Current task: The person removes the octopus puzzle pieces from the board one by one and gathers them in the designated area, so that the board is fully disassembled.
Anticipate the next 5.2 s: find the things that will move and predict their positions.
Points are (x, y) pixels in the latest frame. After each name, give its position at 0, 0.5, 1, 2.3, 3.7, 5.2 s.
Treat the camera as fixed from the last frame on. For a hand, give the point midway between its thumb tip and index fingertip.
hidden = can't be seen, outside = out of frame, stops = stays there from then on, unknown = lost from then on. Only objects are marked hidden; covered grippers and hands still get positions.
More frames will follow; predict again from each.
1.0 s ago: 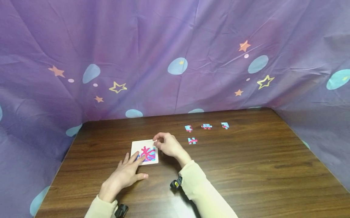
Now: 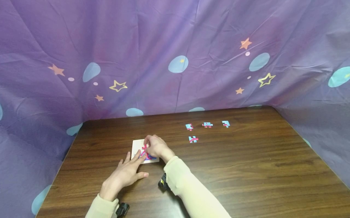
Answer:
pink center puzzle piece: (145, 150) (145, 148) (145, 148) (145, 149) (144, 150) (171, 135)
right hand: (152, 147) (151, 146) (153, 146) (154, 144) (149, 144) (177, 129)

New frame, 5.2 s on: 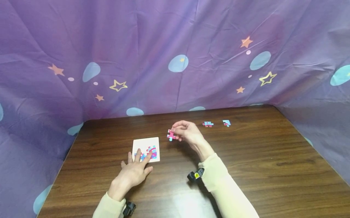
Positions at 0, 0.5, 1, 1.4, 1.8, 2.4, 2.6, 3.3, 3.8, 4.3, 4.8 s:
pink center puzzle piece: (172, 135) (198, 134) (216, 136) (212, 137) stops
right hand: (178, 129) (203, 128) (219, 129) (216, 130) (217, 128) (216, 126) (210, 125) (169, 140) (161, 146) stops

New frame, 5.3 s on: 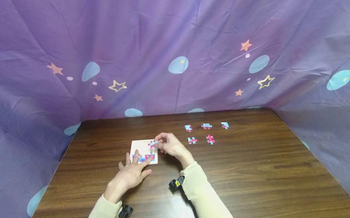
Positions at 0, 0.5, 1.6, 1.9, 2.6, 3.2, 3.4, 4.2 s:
blue and pink striped edge puzzle piece: (154, 145) (156, 142) (173, 135) (182, 132) (201, 130) (220, 134) (224, 135) (228, 138)
left hand: (157, 162) (157, 160) (158, 158) (158, 158) (154, 158) (147, 153) stops
right hand: (161, 143) (163, 141) (179, 132) (188, 129) (207, 127) (225, 131) (229, 132) (233, 134)

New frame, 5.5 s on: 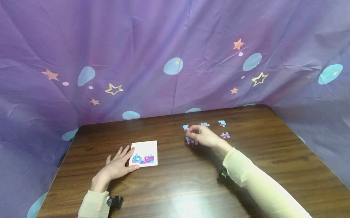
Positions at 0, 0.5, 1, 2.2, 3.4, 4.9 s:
blue and purple corner puzzle piece: (136, 159) (136, 159) (136, 159) (136, 158) (137, 151) (181, 153)
right hand: (192, 134) (178, 138) (159, 143) (141, 156) (142, 150) (184, 150)

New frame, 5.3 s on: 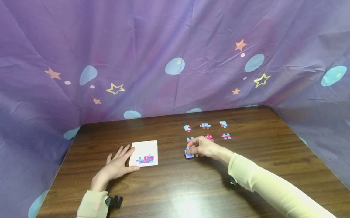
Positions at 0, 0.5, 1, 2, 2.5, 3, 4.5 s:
right hand: (192, 151) (197, 151) (197, 152) (188, 147) (175, 149) (162, 154) (151, 158)

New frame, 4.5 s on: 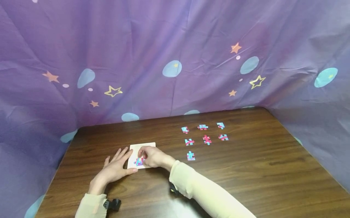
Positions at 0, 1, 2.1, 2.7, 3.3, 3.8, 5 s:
purple and blue edge puzzle piece: (140, 161) (143, 147) (191, 144) (205, 148) (211, 153) stops
right hand: (149, 159) (151, 145) (198, 141) (211, 145) (216, 148) (215, 144) (177, 155)

